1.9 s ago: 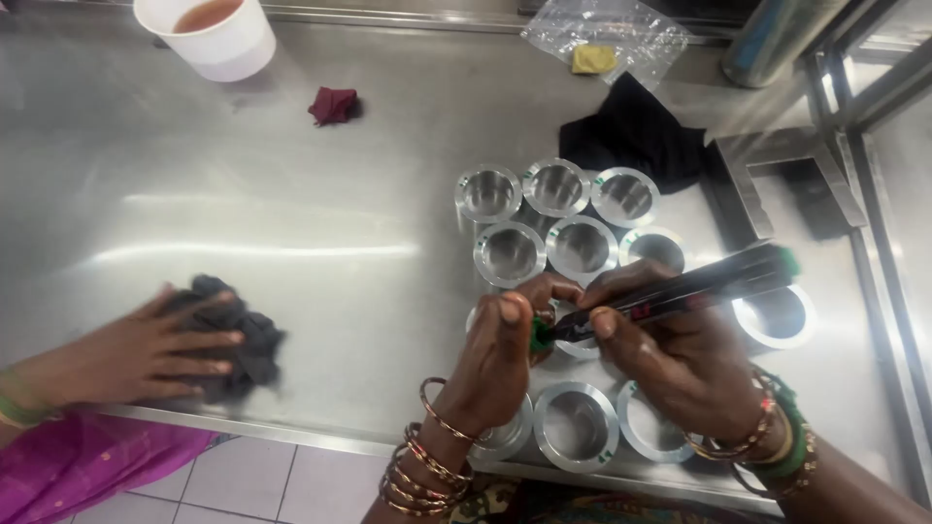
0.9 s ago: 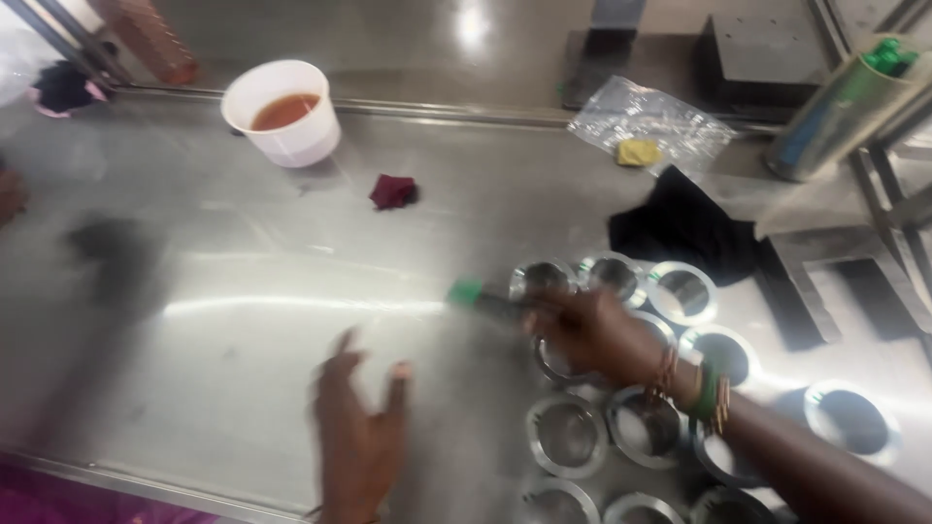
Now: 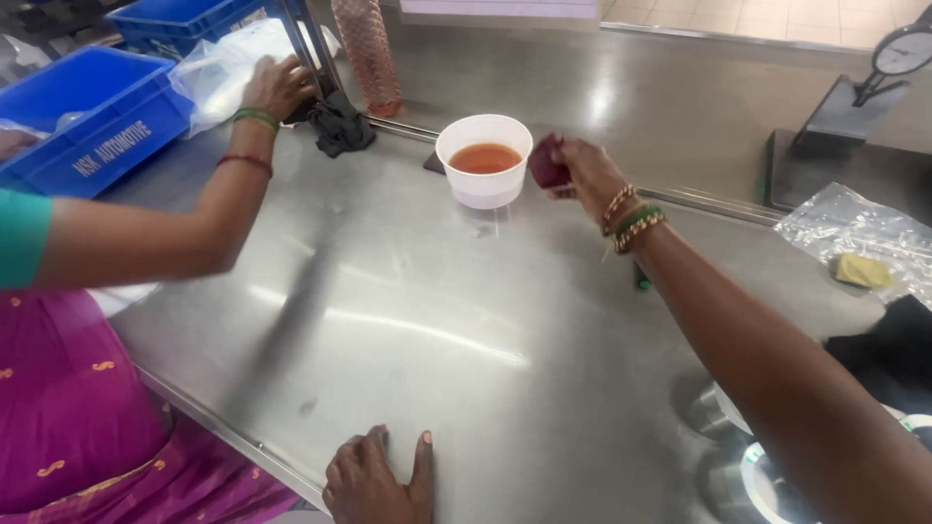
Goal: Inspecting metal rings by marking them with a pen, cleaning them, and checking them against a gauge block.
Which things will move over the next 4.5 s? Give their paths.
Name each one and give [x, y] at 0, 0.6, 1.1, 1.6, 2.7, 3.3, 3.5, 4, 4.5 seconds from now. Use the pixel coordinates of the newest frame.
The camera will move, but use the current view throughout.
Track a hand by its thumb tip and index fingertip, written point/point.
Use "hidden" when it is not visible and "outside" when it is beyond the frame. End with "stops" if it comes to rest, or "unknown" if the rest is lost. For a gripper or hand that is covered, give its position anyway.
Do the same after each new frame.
small maroon cloth: [548, 162] hidden hidden hidden [661, 201] [761, 188] [749, 200] [689, 222] [823, 195]
white plastic cup of amber liquid: [484, 160] [485, 165] [552, 185] [676, 214] [731, 221] stops
shiny metal ring: [717, 408] [717, 408] [717, 408] [717, 408] [717, 408] [717, 408] [761, 395] [792, 422] [731, 384]
left hand: [426, 436]/[376, 426] [417, 438]/[378, 431] [412, 432]/[380, 431] [417, 434]/[391, 428] [400, 439]/[381, 434] [673, 401]/[629, 347] [738, 434]/[738, 348] [762, 455]/[802, 389] [748, 429]/[703, 360]
right hand: [553, 152]/[542, 158] [506, 178]/[506, 182] [584, 198]/[584, 203] [717, 232]/[713, 234] [654, 196]/[661, 197] [764, 180]/[751, 176] [745, 185]/[737, 182] [685, 216]/[681, 216] [843, 178]/[816, 175]

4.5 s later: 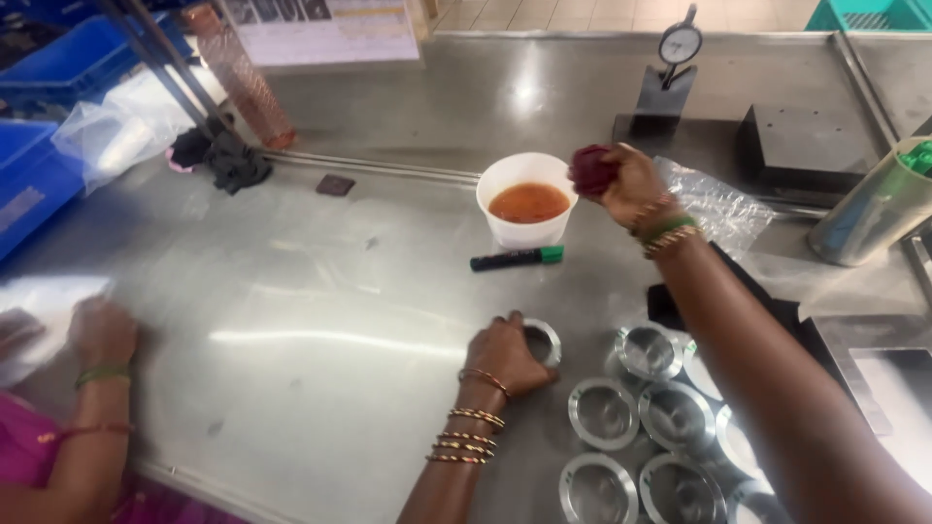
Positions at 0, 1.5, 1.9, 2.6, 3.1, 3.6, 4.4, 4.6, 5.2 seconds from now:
small maroon cloth: [590, 170] [577, 373] [714, 327] [577, 376] [526, 411] [772, 308] [562, 407] [552, 426] [697, 345]
shiny metal ring: [536, 345] [510, 398] [168, 276] stops
shiny metal ring: [601, 413] [601, 413] [601, 413] [547, 386] [538, 392] [228, 256] stops
shiny metal ring: [650, 351] [650, 351] [650, 351] [650, 351] [650, 351] [650, 351] [578, 396] [568, 414] [365, 319]
left hand: [553, 381]/[522, 329] [537, 374]/[506, 354] [398, 351]/[356, 299] [553, 425]/[545, 356] [572, 407]/[533, 367] [452, 342]/[425, 289] [580, 419]/[557, 349] [541, 384]/[524, 385] [397, 335]/[355, 291]
right hand: [604, 154]/[593, 153] [583, 347]/[558, 340] [724, 312]/[702, 289] [586, 369]/[556, 364] [573, 395]/[532, 363] [796, 295]/[778, 276] [578, 346]/[547, 347] [567, 356]/[536, 357] [710, 330]/[689, 317]

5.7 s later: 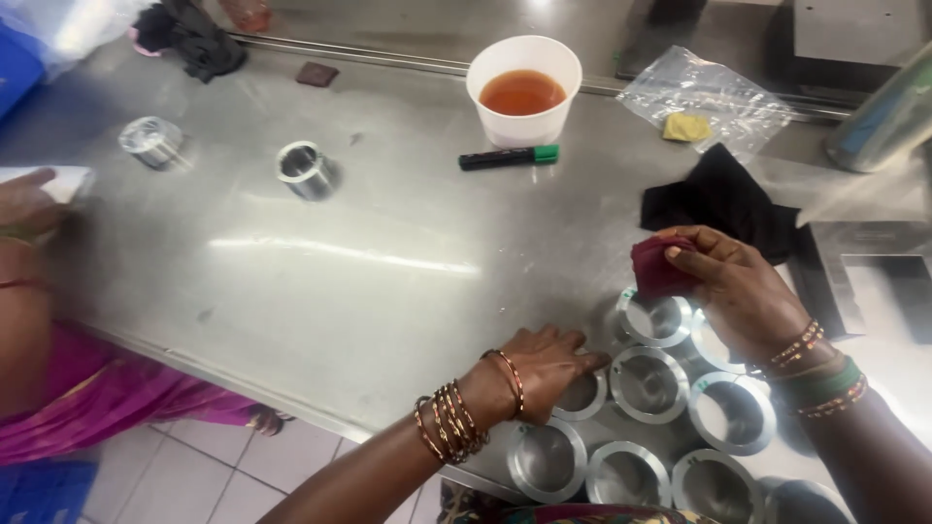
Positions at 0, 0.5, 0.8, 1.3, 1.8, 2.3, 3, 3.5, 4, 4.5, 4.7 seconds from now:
small maroon cloth: [661, 266] [650, 282] [596, 300] [516, 332] [778, 249] [723, 277] [599, 299] [759, 286] [789, 249] [595, 310] [531, 330]
shiny metal ring: [578, 390] [603, 385] [538, 305] [524, 318] [363, 265] [199, 215] stops
shiny metal ring: [654, 314] [654, 314] [654, 314] [654, 314] [654, 314] [685, 297] [548, 296] [363, 247] [284, 229] stops
shiny metal ring: [720, 267] [720, 267] [720, 267] [720, 267] [720, 267] [720, 267] [720, 267] [720, 267] [729, 272] [587, 295] [549, 317]
left hand: [531, 410]/[603, 357] [584, 416]/[630, 346] [562, 343]/[547, 270] [543, 314]/[509, 279] [416, 267]/[381, 230] [676, 340]/[654, 280] [585, 316]/[546, 271] [390, 264]/[348, 226] [696, 294]/[740, 265] [579, 336]/[587, 272] [541, 295]/[506, 303]
right hand: [676, 248]/[655, 241] [664, 268]/[646, 258] [605, 286]/[585, 274] [546, 283]/[520, 282] [808, 213]/[781, 203] [735, 266]/[714, 252] [605, 276]/[585, 250] [786, 258]/[766, 239] [816, 235]/[802, 207] [592, 268]/[566, 256] [560, 283]/[533, 278]

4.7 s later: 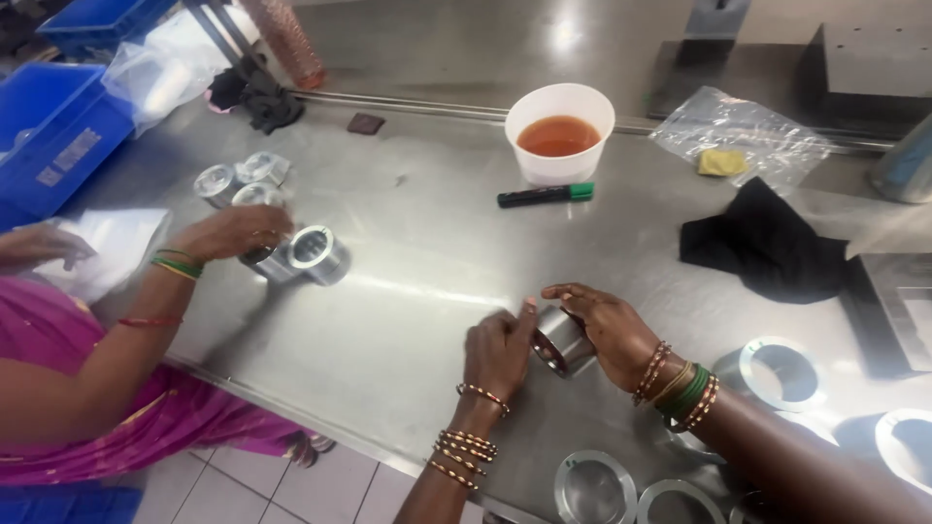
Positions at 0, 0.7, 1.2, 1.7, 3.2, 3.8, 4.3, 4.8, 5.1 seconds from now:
small maroon cloth: [546, 354] [832, 281] [686, 337] [570, 381] [552, 431] [720, 337] [780, 323] [842, 326] [695, 349]
shiny metal ring: [562, 339] [366, 208] stops
shiny metal ring: [699, 434] [699, 434] [628, 341] [573, 370] [332, 281] stops
shiny metal ring: [594, 489] [594, 489] [594, 489] [594, 489] [555, 419] [448, 318] [364, 240] [371, 254] [371, 254]
shiny metal ring: [781, 376] [781, 376] [781, 376] [781, 376] [781, 376] [781, 376] [781, 376] [762, 370] [663, 344]
left hand: [555, 319]/[521, 327] [601, 388]/[600, 294] [620, 392]/[646, 339] [625, 382]/[568, 335] [519, 382]/[516, 399] [474, 335]/[447, 281] [409, 251]/[378, 216] [745, 390]/[785, 377] [663, 396]/[660, 317]
right hand: [572, 308]/[547, 303] [851, 265]/[830, 246] [658, 337]/[633, 322] [604, 340]/[578, 335] [559, 367]/[538, 373] [737, 307]/[706, 293] [806, 293]/[776, 277] [858, 322]/[854, 281] [700, 332]/[683, 303]

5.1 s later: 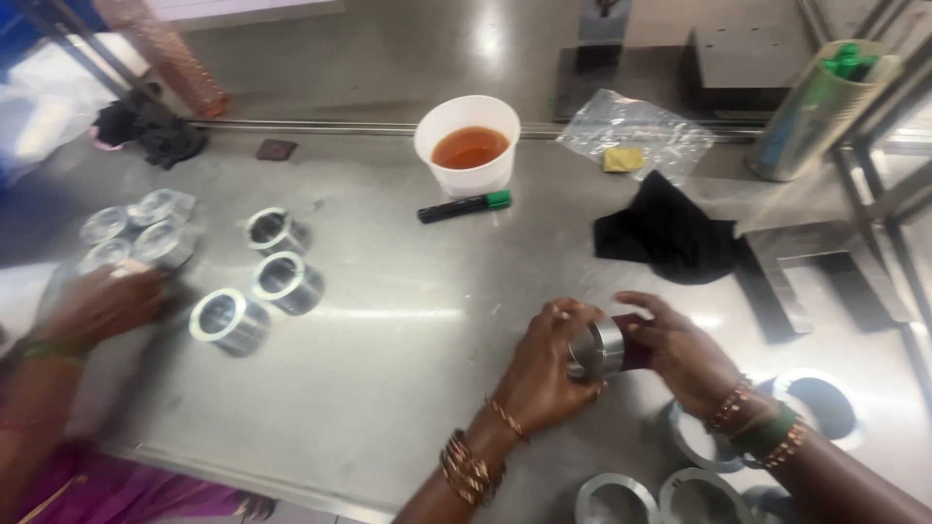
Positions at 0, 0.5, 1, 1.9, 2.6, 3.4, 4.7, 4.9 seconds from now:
small maroon cloth: [631, 342] [531, 395] [744, 305] [597, 396] [721, 318] [646, 365] [716, 324] [717, 324]
shiny metal ring: [596, 348] [519, 387] [297, 354] stops
shiny metal ring: [705, 434] [705, 434] [705, 434] [598, 387] [457, 308] [373, 264] [373, 269] [350, 251]
shiny metal ring: [615, 502] [615, 502] [615, 502] [615, 502] [615, 502] [589, 440] [424, 308] [396, 286]
left hand: [606, 394]/[594, 316] [569, 383]/[518, 337] [466, 367]/[421, 318] [592, 410]/[598, 352] [478, 324]/[449, 270] [593, 498]/[578, 385] [453, 330]/[412, 271] [426, 310]/[389, 254]
right hand: [633, 325]/[615, 297] [548, 330]/[522, 329] [757, 281]/[741, 260] [605, 333]/[571, 332] [750, 289]/[713, 278] [659, 355]/[638, 351] [741, 295]/[711, 279] [736, 292]/[708, 281]

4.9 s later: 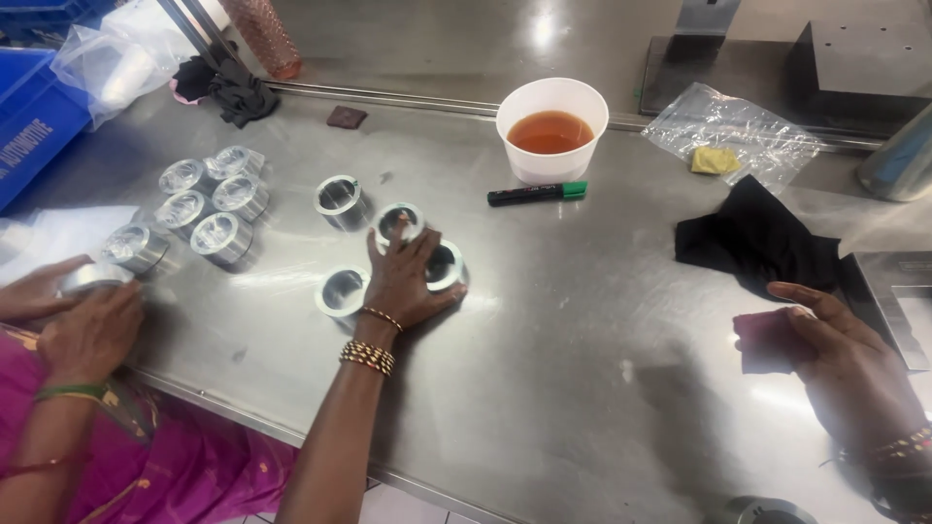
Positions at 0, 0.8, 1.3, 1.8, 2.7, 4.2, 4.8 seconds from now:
small maroon cloth: [770, 341] outside [771, 412] [595, 399] [795, 384] [854, 367] [863, 383]
shiny metal ring: [399, 226] [308, 222] stops
shiny metal ring: [440, 265] [364, 237] stops
shiny metal ring: hidden [928, 485] [851, 428] [652, 416] [351, 310] stops
shiny metal ring: [772, 512] [772, 512] [772, 512] [772, 512] [772, 512] [469, 309] [428, 312]
shiny metal ring: outside outside outside outside outside outside [786, 485]
left hand: [464, 293]/[433, 234] outside/[845, 455] [758, 463]/[797, 401] [648, 392]/[605, 346] outside/[708, 455] [483, 307]/[447, 263] [763, 492]/[729, 401]
right hand: [798, 310]/[765, 295] outside [805, 403]/[768, 378] [640, 368]/[609, 353] [826, 356]/[797, 330] [869, 355]/[875, 326] [874, 368]/[848, 358]

